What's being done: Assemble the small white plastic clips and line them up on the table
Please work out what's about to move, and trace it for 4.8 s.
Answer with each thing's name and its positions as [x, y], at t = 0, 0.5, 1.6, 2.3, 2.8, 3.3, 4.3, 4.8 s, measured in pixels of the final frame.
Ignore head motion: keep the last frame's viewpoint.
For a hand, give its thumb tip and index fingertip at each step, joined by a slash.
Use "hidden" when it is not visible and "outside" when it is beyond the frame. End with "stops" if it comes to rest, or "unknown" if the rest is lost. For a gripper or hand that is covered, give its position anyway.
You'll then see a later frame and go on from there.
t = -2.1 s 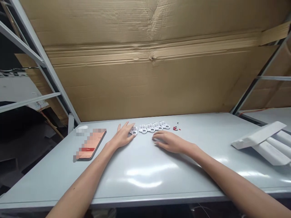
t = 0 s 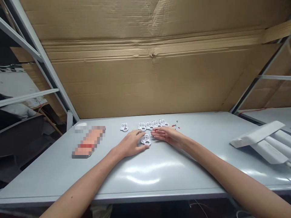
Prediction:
white plastic ring clip: [146, 140] [146, 140] [146, 140] [136, 132] [132, 127] stops
white plastic ring clip: [142, 127] [142, 127] [142, 127] [142, 127] [142, 127] [142, 126] [143, 132] [149, 138]
small red insert: [156, 130] [153, 131] [148, 136] hidden hidden hidden hidden hidden
small red insert: hidden hidden hidden hidden hidden hidden [164, 123] [157, 127]
left hand: [148, 147]/[147, 134] [147, 145]/[146, 137] [145, 144]/[145, 137] [139, 137]/[137, 131] [133, 131]/[131, 123] [143, 138]/[145, 130] [144, 142]/[146, 135] [148, 144]/[150, 134]
right hand: [156, 129]/[154, 130] [153, 131]/[152, 134] [152, 142]/[146, 142] [149, 145]/[142, 138] [148, 147]/[144, 143] [165, 128]/[160, 128] [164, 123]/[163, 125] [157, 125]/[155, 126]

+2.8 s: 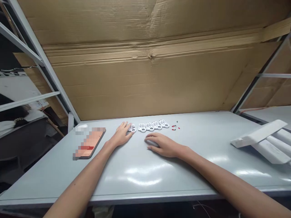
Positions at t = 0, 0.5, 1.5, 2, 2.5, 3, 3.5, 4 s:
white plastic ring clip: [142, 127] [142, 127] [143, 133] [148, 139] stops
small red insert: hidden hidden [164, 123] [157, 128] [157, 128] [155, 129] [149, 137] hidden
left hand: [133, 132]/[131, 124] [143, 140]/[145, 131] [144, 143]/[146, 136] [147, 145]/[150, 135] [146, 144]/[147, 136] [147, 143]/[147, 136] [147, 144]/[149, 136] [146, 143]/[149, 136]
right hand: [148, 148]/[144, 144] [164, 128]/[160, 129] [164, 124]/[163, 126] [156, 126]/[155, 127] [159, 126]/[157, 125] [156, 130]/[154, 129] [152, 136]/[149, 137] [153, 140]/[147, 141]

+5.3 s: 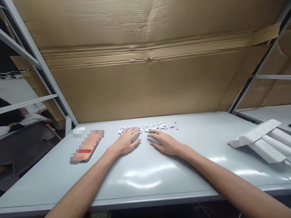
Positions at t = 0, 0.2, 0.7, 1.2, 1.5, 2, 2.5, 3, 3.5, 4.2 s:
white plastic ring clip: [147, 128] [147, 128] [147, 140] [146, 140] [147, 141] stops
small red insert: hidden hidden hidden hidden [172, 127] [170, 121] [155, 127] stops
left hand: [141, 140]/[142, 132] [141, 140]/[142, 133] [145, 146]/[145, 135] [145, 148]/[147, 136] [145, 147]/[147, 136] [146, 148]/[150, 134] [148, 147]/[150, 138] [149, 147]/[149, 137] stops
right hand: [151, 143]/[146, 138] [150, 143]/[146, 133] [154, 140]/[149, 141] [173, 128]/[172, 129] [173, 128]/[172, 129] [170, 120]/[167, 121] [154, 127]/[152, 127] [155, 129]/[153, 128] stops

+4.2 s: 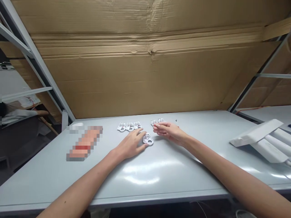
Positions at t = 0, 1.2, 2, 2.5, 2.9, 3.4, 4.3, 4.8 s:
white plastic ring clip: [148, 139] [148, 139] [147, 137] [149, 129] [148, 125] [144, 126] stops
white plastic ring clip: [154, 122] [154, 122] [154, 122] [154, 122] [154, 122] [154, 122] [156, 130] [148, 137]
small red insert: [155, 126] [150, 134] hidden hidden hidden hidden hidden hidden
left hand: [148, 145]/[148, 134] [147, 143]/[146, 136] [144, 142]/[142, 130] [144, 141]/[143, 129] [144, 140]/[143, 130] stops
right hand: [155, 126]/[153, 127] [153, 136]/[148, 136] [149, 141]/[147, 134] [152, 139]/[148, 135] [147, 139]/[145, 132] [148, 138]/[144, 131] [159, 135]/[155, 133] [155, 143]/[148, 137]

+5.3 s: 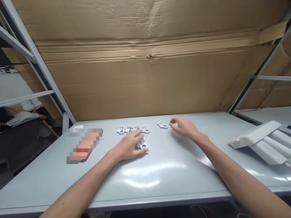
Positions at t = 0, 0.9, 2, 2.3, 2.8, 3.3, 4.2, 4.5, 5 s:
white plastic ring clip: [143, 144] [143, 144] [145, 144] [146, 144] [145, 143] [154, 140] [153, 126] stops
small red insert: [166, 129] [152, 132] [147, 136] [147, 140] hidden hidden hidden hidden hidden
right hand: [171, 125]/[170, 126] [153, 129]/[150, 130] [149, 138]/[147, 139] [148, 142]/[147, 143] [149, 144]/[144, 137] [157, 145]/[150, 136] [151, 139]/[150, 132] [150, 140]/[148, 130] [162, 127]/[158, 122]

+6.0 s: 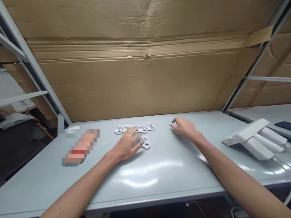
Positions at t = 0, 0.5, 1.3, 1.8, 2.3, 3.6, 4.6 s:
white plastic ring clip: [145, 142] [145, 143] [145, 143] [145, 142] [145, 143] [144, 141] [158, 125]
small red insert: [169, 127] [164, 127] [151, 133] [149, 130] [149, 132] [145, 139] hidden
left hand: [143, 142]/[143, 136] [143, 142]/[142, 137] [144, 144]/[144, 138] [144, 145]/[143, 139] [145, 150]/[144, 138] [143, 144]/[143, 139] [138, 138]/[137, 131]
right hand: [172, 125]/[172, 125] [164, 127]/[164, 129] [151, 133]/[150, 129] [151, 131]/[149, 130] [150, 131]/[149, 132] [149, 143]/[142, 140] [159, 128]/[154, 124]

